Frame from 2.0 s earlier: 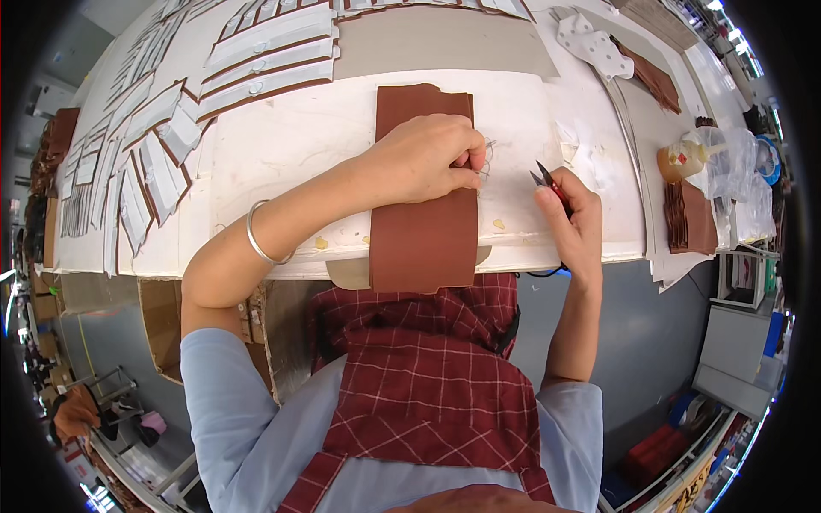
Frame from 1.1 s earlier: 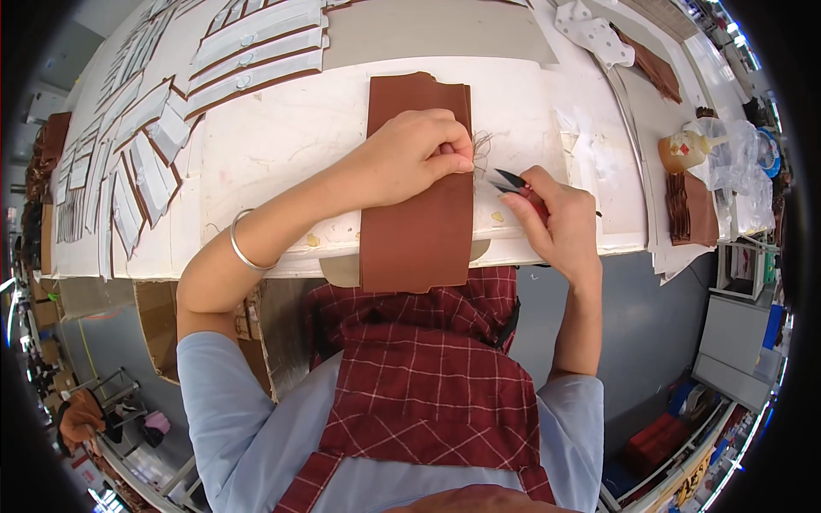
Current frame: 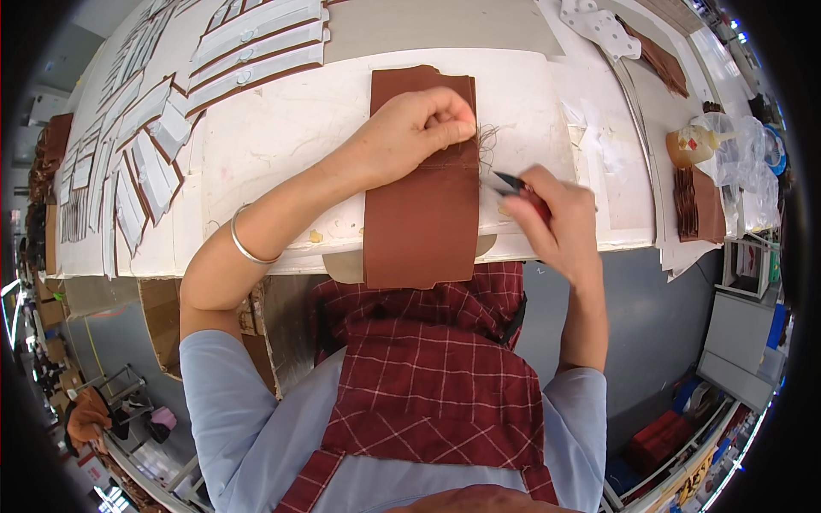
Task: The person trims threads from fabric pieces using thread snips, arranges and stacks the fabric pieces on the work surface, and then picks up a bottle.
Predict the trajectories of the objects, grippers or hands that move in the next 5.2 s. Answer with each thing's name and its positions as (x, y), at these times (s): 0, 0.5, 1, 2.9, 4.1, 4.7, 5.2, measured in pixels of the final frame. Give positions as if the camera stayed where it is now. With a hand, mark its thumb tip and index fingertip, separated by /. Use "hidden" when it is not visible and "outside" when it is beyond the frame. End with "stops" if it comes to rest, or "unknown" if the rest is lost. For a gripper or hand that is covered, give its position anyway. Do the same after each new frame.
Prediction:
red and black thread snips: (523, 192) (483, 263) (473, 257) (395, 242) (399, 244) stops
brown fabric piece with white backing: (422, 182) (422, 182) (410, 189) (404, 174) stops
left hand: (472, 138)/(461, 144) (482, 204)/(425, 206) (437, 196)/(400, 215) (354, 168)/(348, 162) (357, 166)/(353, 160) (359, 155)/(351, 149) (301, 166)/(293, 162)
right hand: (493, 199)/(520, 200) (447, 264)/(447, 251) (434, 252)/(438, 261) (417, 222)/(393, 193) (417, 225)/(393, 196) stops

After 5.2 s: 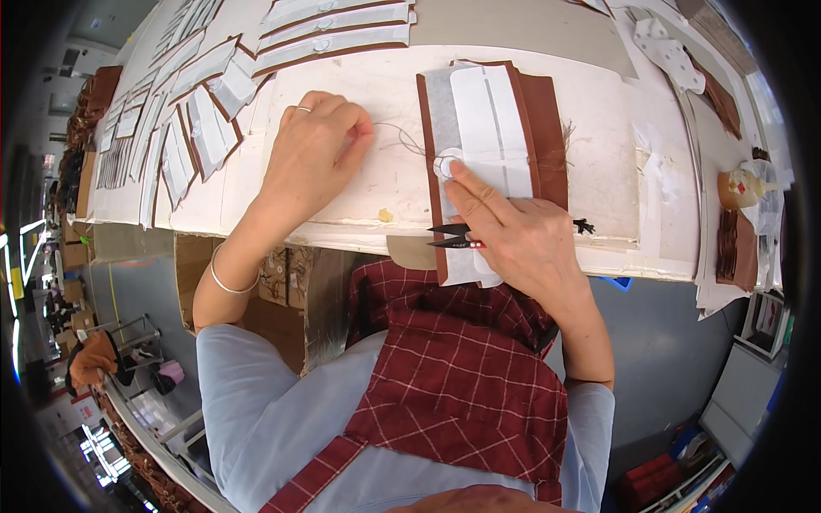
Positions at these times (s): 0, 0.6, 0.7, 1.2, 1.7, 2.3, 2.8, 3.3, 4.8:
red and black thread snips: (464, 236) (471, 234) (471, 234) (474, 232) (476, 233) (492, 147) (482, 145) (479, 150) (562, 176)
brown fabric piece with white backing: (481, 168) (481, 168) (481, 168) (481, 168) (481, 168) (481, 168) (481, 168) (481, 168) (223, 133)
left hand: (373, 143)/(365, 138) (415, 157)/(412, 146) (415, 158)/(411, 147) (417, 162)/(413, 156) (432, 149)/(422, 146) (434, 145)/(430, 142) (438, 144)/(432, 141) (437, 144)/(432, 142) (170, 166)/(186, 162)
right hand: (478, 224)/(459, 189) (474, 218)/(463, 190) (474, 217)/(463, 189) (480, 216)/(465, 189) (486, 217)/(465, 190) (468, 160)/(503, 151) (459, 152)/(492, 150) (459, 160)/(485, 153) (558, 180)/(555, 197)

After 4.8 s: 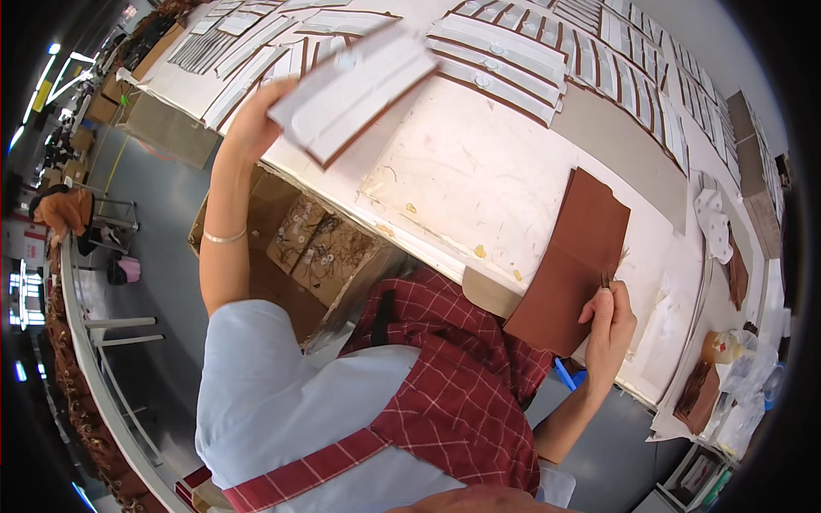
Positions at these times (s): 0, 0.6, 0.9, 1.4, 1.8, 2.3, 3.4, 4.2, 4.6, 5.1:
red and black thread snips: (607, 285) (596, 317) (626, 329) (616, 326) (606, 316) (597, 294) (525, 353) (557, 342) (562, 333) (596, 342)
brown fabric piece with white backing: (355, 92) (358, 122) stops
brown fabric piece with white backing: (576, 260) (576, 260) (576, 260) (576, 260) (576, 260) (576, 260) (576, 260) (556, 267) (558, 270) (645, 206)
stack of brown fabric pieces: (576, 263) (576, 263) (576, 263) (576, 263) (576, 263) (576, 263) (576, 263) (576, 263) (572, 299) (563, 285)
left hand: (289, 86)/(304, 93) (523, 205)/(531, 197) (588, 282)/(589, 266) (594, 274)/(587, 262) (590, 282)/(588, 271) (597, 278)/(583, 270) (566, 320)/(536, 290) (570, 283)/(536, 284) (582, 283)/(548, 289) (597, 137)/(614, 151)
right hand: (604, 286)/(593, 298) (579, 317)/(586, 317) (613, 320)/(618, 330) (604, 319)/(614, 322) (596, 315)/(607, 324) (589, 296)/(601, 307) (520, 346)/(530, 342) (548, 320)/(549, 310) (550, 308)/(540, 319) (594, 312)/(582, 317)

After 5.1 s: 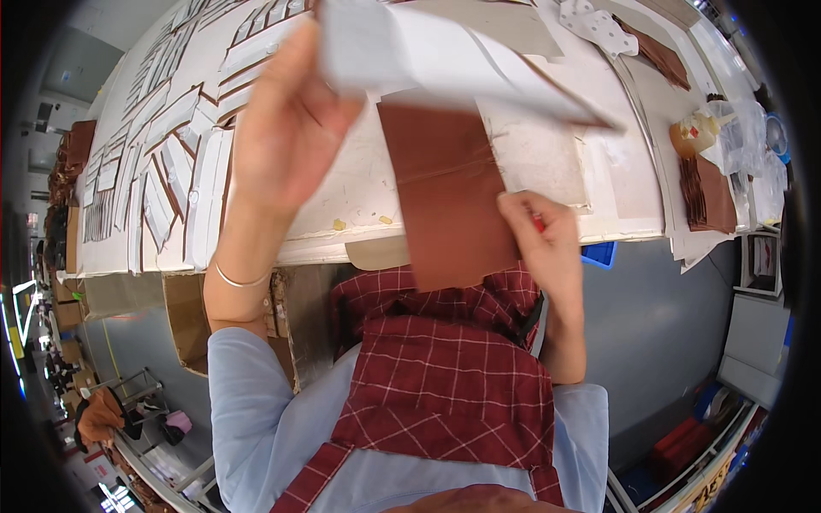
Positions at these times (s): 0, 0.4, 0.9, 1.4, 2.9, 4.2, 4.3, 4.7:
red and black thread snips: (538, 222) (550, 227) (423, 243) (423, 244) (424, 246) (447, 231) (456, 199) (422, 170)
brown fabric piece with white backing: (449, 62) (420, 179) stops
brown fabric piece with white backing: (449, 192) (458, 138) stops
stack of brown fabric pieces: (452, 195) (468, 158) stops
left hand: (309, 61)/(343, 52) (358, 183)/(361, 171) (378, 173)/(372, 166) (370, 173)/(365, 164) (348, 169)/(340, 166) (372, 178)/(367, 169) (372, 177)/(366, 169) (378, 169)/(368, 164)
right hand: (510, 196)/(508, 207) (526, 213)/(512, 193) (444, 223)/(413, 197) (429, 227)/(408, 201) (432, 225)/(408, 202) (435, 223)/(419, 195) (429, 209)/(440, 184) (408, 181)/(438, 176)

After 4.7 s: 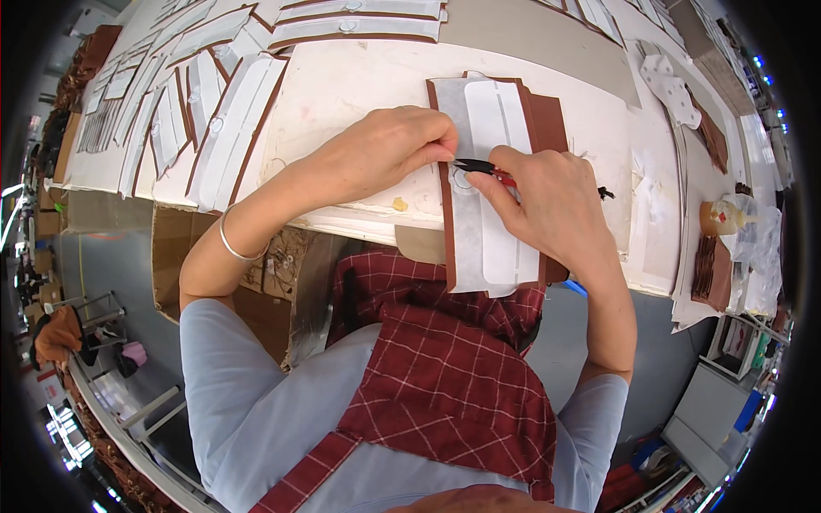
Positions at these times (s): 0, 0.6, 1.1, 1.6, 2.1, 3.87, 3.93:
red and black thread snips: (493, 172) (492, 172) (502, 173) (570, 215) (573, 196) (555, 213) (553, 211)
brown fabric piece with white backing: (490, 182) (490, 182) (490, 182) (490, 182) (302, 73) (238, 79) (238, 79)
right hand: (477, 179)/(504, 182) (477, 178)/(504, 186) (487, 180)/(513, 186) (551, 211)/(563, 220) (567, 198)/(562, 219) (544, 220)/(567, 230) (542, 216)/(564, 226)

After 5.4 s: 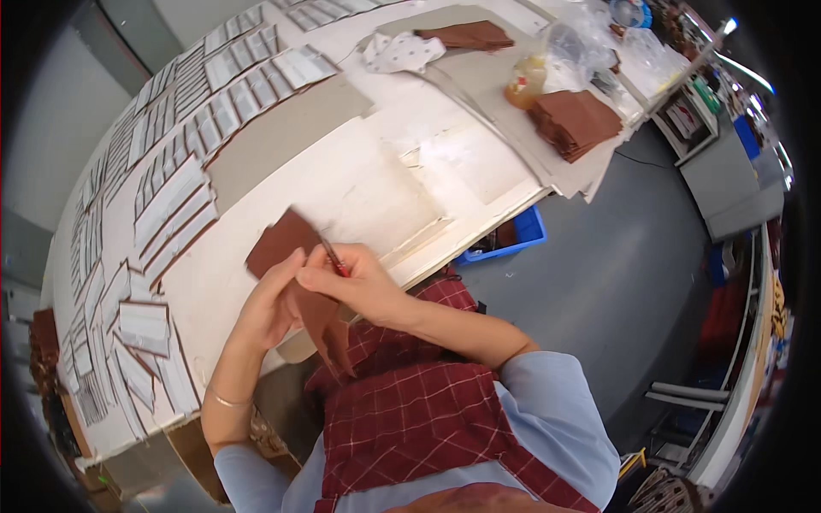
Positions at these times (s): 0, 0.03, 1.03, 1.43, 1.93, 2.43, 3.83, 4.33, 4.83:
red and black thread snips: (333, 259) (333, 252) (430, 239) (352, 293) (344, 303) stops
brown fabric piece with white backing: (305, 285) (307, 284) (316, 262) stops
stack of brown fabric pieces: (300, 276) (302, 276) (345, 214) stops
left hand: (301, 255)/(321, 274) (291, 247)/(317, 260) (258, 299)/(255, 305) (277, 270)/(280, 249) (287, 270)/(278, 268) (267, 267)/(262, 264) (288, 268)/(281, 264) (280, 266)/(275, 265) (283, 296)/(274, 286)
right hand: (306, 277)/(311, 286) (302, 267)/(304, 279) (404, 237)/(409, 233) (349, 282)/(330, 271) (346, 286)/(320, 276) (348, 287)/(318, 279) (350, 292)/(317, 280) (350, 290)/(317, 280) (346, 287)/(317, 280)

